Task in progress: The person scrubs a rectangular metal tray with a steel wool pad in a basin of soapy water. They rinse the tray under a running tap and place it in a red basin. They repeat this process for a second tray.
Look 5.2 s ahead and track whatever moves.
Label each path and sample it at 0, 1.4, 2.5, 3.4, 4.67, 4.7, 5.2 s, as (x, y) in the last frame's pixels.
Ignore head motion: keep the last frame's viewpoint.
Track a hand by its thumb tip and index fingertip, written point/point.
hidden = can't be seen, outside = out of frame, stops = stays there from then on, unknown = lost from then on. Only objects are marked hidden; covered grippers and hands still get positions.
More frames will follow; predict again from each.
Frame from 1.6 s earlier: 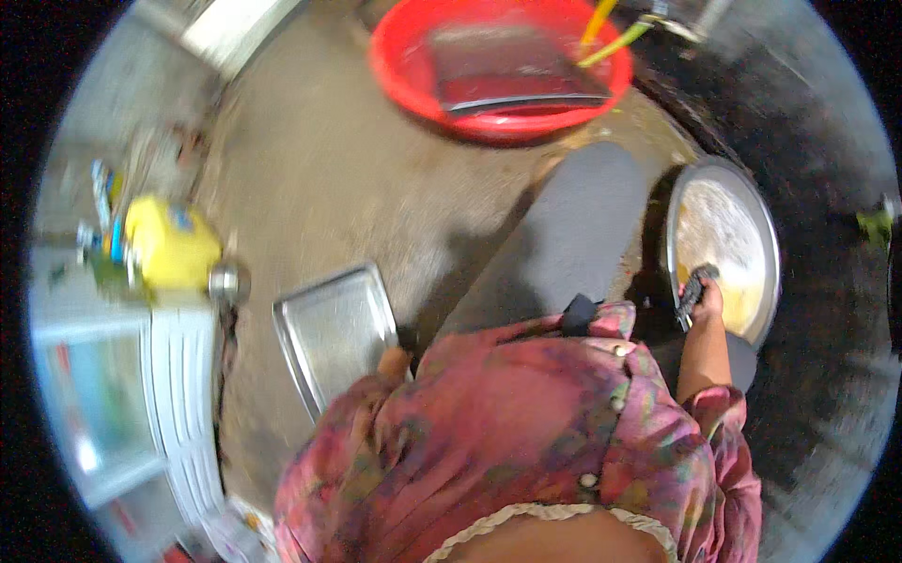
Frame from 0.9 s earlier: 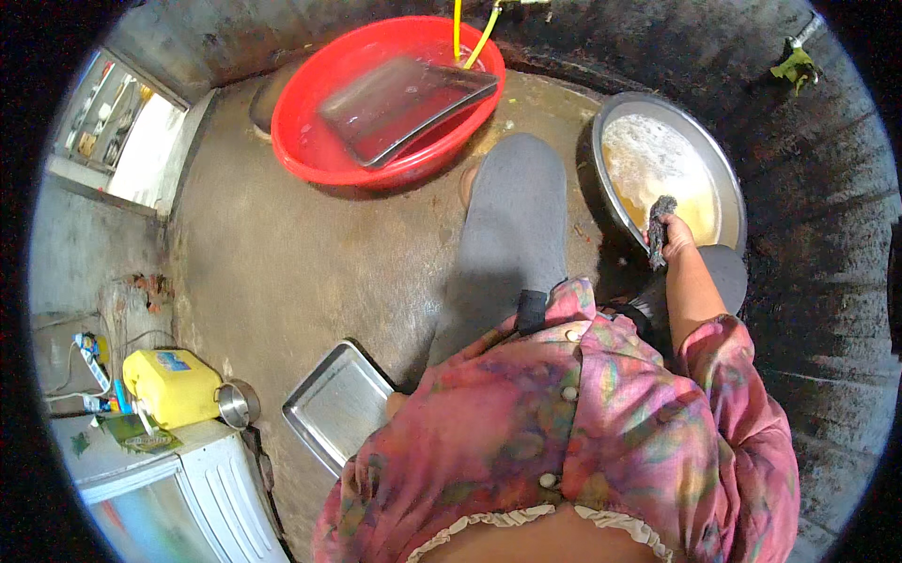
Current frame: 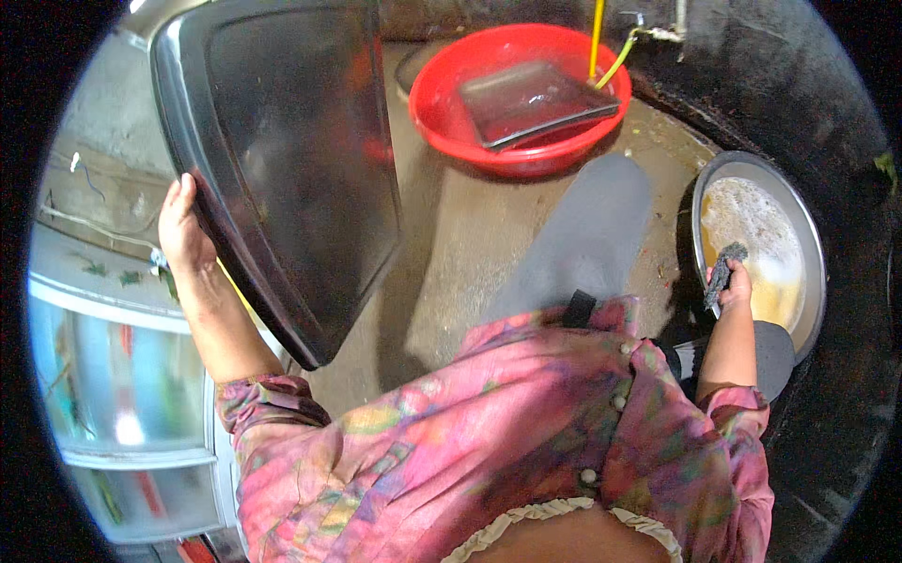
rectangular metal tray: (289, 169) (794, 150) (706, 177) (700, 179) stops
steel wool pad: (723, 270) (773, 231) (740, 316) (703, 168) (721, 152) (712, 139) (715, 148)
left hand: (188, 179)/(199, 171) (784, 135)/(785, 133) (660, 107)/(663, 112) (663, 114)/(656, 106) (656, 116)/(658, 123) stops
right hand: (728, 258)/(722, 260) (766, 225)/(771, 230) (736, 311)/(735, 312) (699, 183)/(701, 180) (717, 164)/(717, 159) (712, 152)/(711, 148) (716, 164)/(716, 155)

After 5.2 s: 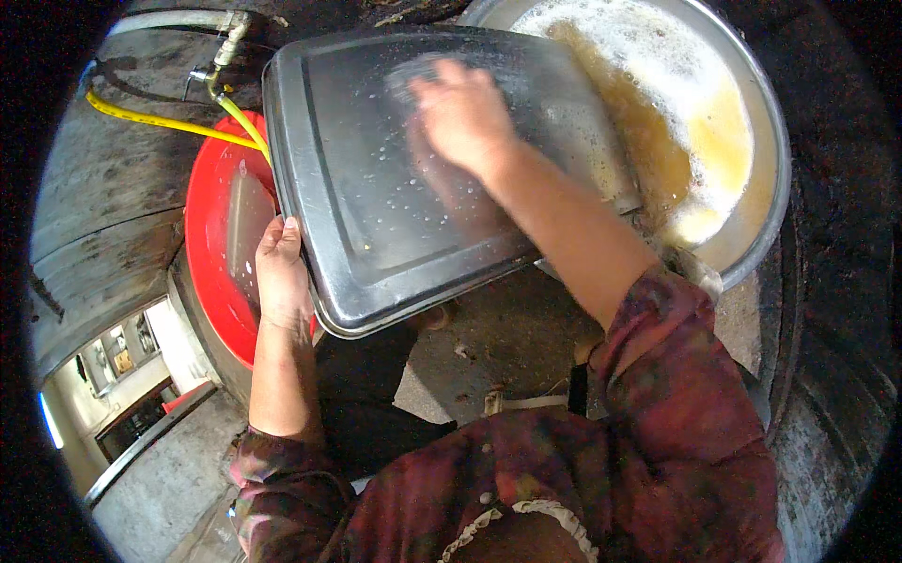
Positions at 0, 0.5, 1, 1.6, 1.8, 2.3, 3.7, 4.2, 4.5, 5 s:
rectangular metal tray: (440, 166) (442, 168) (454, 164) (432, 156) (436, 183) (426, 202) (446, 171) (444, 159) (776, 273) (491, 176)
steel wool pad: (417, 77) (424, 73) (522, 66) (531, 56) (364, 83) (496, 55) (614, 173) (574, 145) hidden (643, 171)
left hand: (293, 216)/(307, 208) (291, 219)/(307, 212) (291, 219)/(305, 210) (277, 213)/(293, 206) (267, 241)/(282, 235) (265, 255)/(282, 255) (274, 208)/(293, 203) (276, 140)/(302, 115) (811, 50)/outside (304, 83)/(281, 48)
right hand: (443, 99)/(432, 79) (453, 92)/(445, 77) (513, 97)/(507, 84) (529, 71)/(526, 56) (384, 100)/(377, 86) (484, 74)/(490, 65) (603, 184)/(608, 167) (589, 168)/(611, 122) unknown

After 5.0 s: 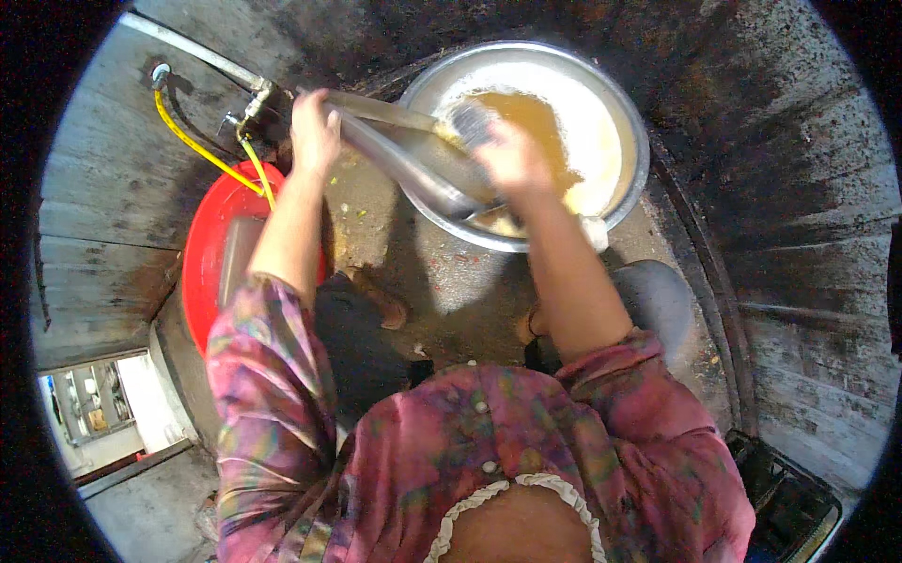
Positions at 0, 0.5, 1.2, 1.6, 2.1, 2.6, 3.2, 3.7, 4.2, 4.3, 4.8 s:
rectangular metal tray: (416, 155) (409, 189) (399, 190) (398, 203) (392, 203) (399, 199) (401, 195) (408, 187) (413, 172) stops
steel wool pad: (472, 124) (440, 198) (406, 162) (439, 157) (420, 142) (359, 237) (420, 182) (518, 175) (389, 199) (363, 211) (333, 193)
left hand: (337, 109)/(329, 93) (353, 216)/(337, 182) (341, 230)/(323, 192) (330, 245)/(311, 210) (330, 250)/(311, 215) (329, 252)/(313, 216) (334, 224)/(332, 223) (340, 211)/(340, 212) (363, 235)/(360, 221) (368, 237)/(365, 225) (373, 252)/(373, 236)
right hand: (485, 154)/(480, 140) (446, 211)/(448, 202) (409, 177)/(409, 169) (445, 167)/(444, 159) (427, 152)/(427, 141) (381, 235)/(367, 232) (439, 196)/(430, 186) (526, 185)/(520, 176) (409, 208)/(398, 189) (379, 226)/(367, 202) (347, 203)/(335, 184)

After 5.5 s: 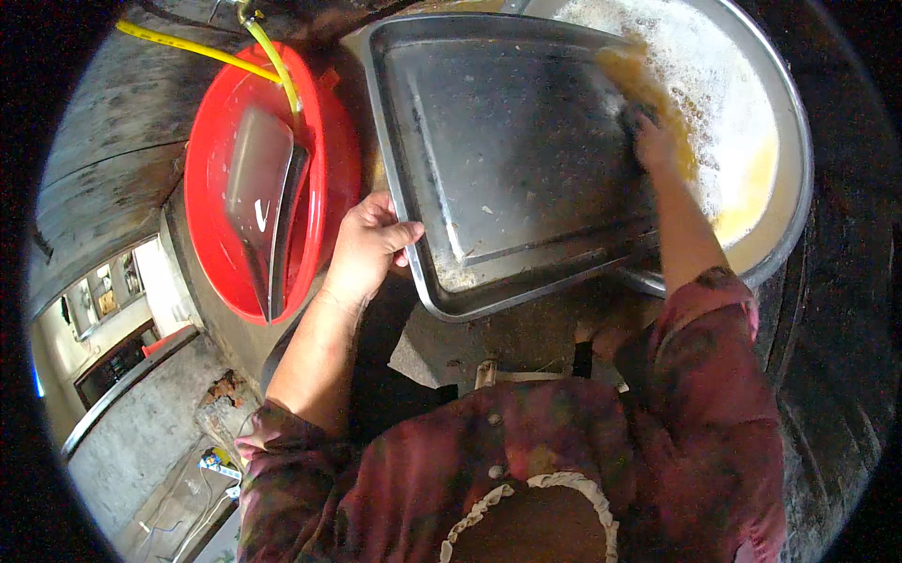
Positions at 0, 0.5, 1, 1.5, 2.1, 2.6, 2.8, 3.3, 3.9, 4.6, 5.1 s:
rectangular metal tray: (521, 155) (524, 156) (533, 160) (504, 156) (476, 157) (462, 173) (458, 168) (455, 145) (432, 168) (457, 156) (467, 145)
steel wool pad: (636, 120) (505, 55) (476, 264) (654, 165) (636, 186) (607, 209) (648, 185) (354, 137) (498, 48) (490, 183) (451, 101)
left hand: (425, 223)/(420, 208) (426, 221)/(426, 210) (429, 213)/(430, 206) (363, 204)/(368, 176) (320, 219)/(324, 183) (298, 225)/(301, 192) (283, 242)/(282, 211) (279, 262)/(276, 223) (303, 274)/(302, 233) (297, 234)/(294, 223) (283, 230)/(280, 208)
right hand: (646, 132)/(648, 115) (524, 76)/(509, 56) (505, 267)/(488, 256) (645, 181)/(647, 171) (632, 199)/(622, 183) (608, 227)/(606, 224) (652, 200)/(652, 198) (391, 151)/(390, 127) (504, 62)/(510, 48) (510, 204)/(491, 188) (465, 135)/(457, 116)

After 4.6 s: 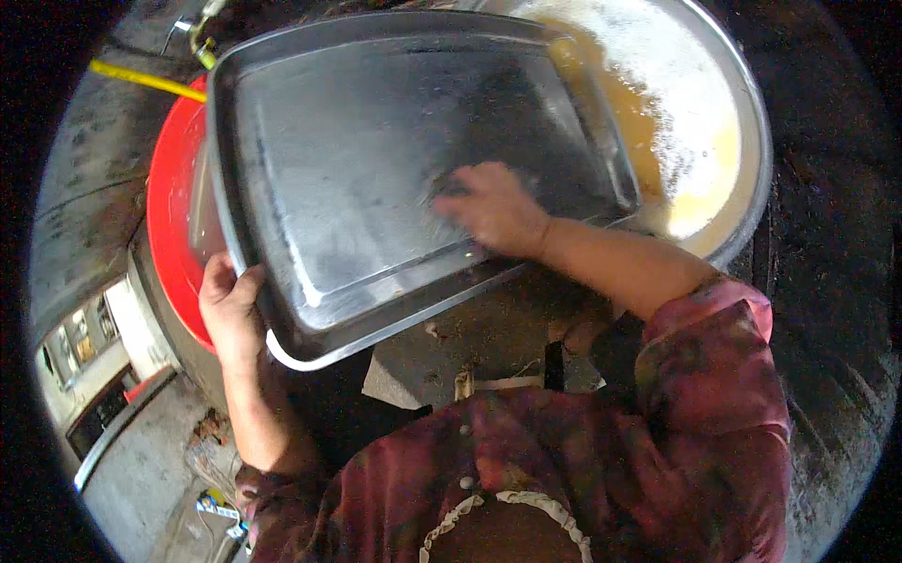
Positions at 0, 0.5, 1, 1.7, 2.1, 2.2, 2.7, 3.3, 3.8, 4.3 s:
rectangular metal tray: (411, 169) (422, 157) (423, 161) (459, 148) (515, 144) (502, 142) (551, 136) (744, 260) (611, 174) (573, 182)
steel wool pad: (448, 194) (401, 112) (564, 105) (533, 130) (552, 161) (555, 190) (544, 230) hidden (739, 4) hidden
left hand: (255, 270)/(250, 258) (240, 267)/(234, 244) (247, 264)/(241, 244) (297, 217)/(295, 198) (370, 196)/(359, 182) (375, 173)/(355, 169) (419, 75)/(382, 77) unknown
right hand: (472, 213)/(450, 199) (418, 146)/(408, 128) (547, 111)/(553, 105) (513, 153)/(523, 125) (516, 184)/(520, 149) (543, 207)/(540, 172) (547, 275)/(545, 253) unknown

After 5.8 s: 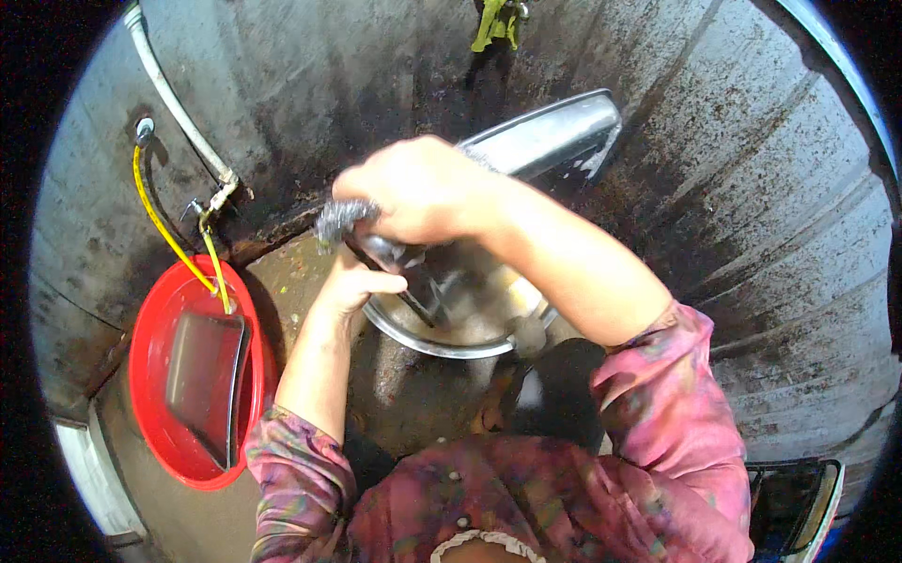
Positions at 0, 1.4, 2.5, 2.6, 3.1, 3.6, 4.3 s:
rectangular metal tray: (479, 211) (370, 269) (366, 260) (357, 268) (385, 301) (373, 352) (366, 363)
steel wool pad: (342, 220) (233, 229) hidden hidden hidden hidden hidden
left hand: (401, 281)/(396, 230) (282, 267)/(289, 260) (195, 275)/(213, 260) (188, 272)/(205, 259) (283, 323)/(285, 326) (424, 501)/(386, 483) (385, 518)/(348, 506)
right hand: (368, 222)/(356, 199) (259, 244)/(258, 213) (614, 365)/(618, 360) (597, 356)/(601, 357) (514, 203)/(508, 227) (509, 257)/(501, 250) (516, 222)/(509, 210)

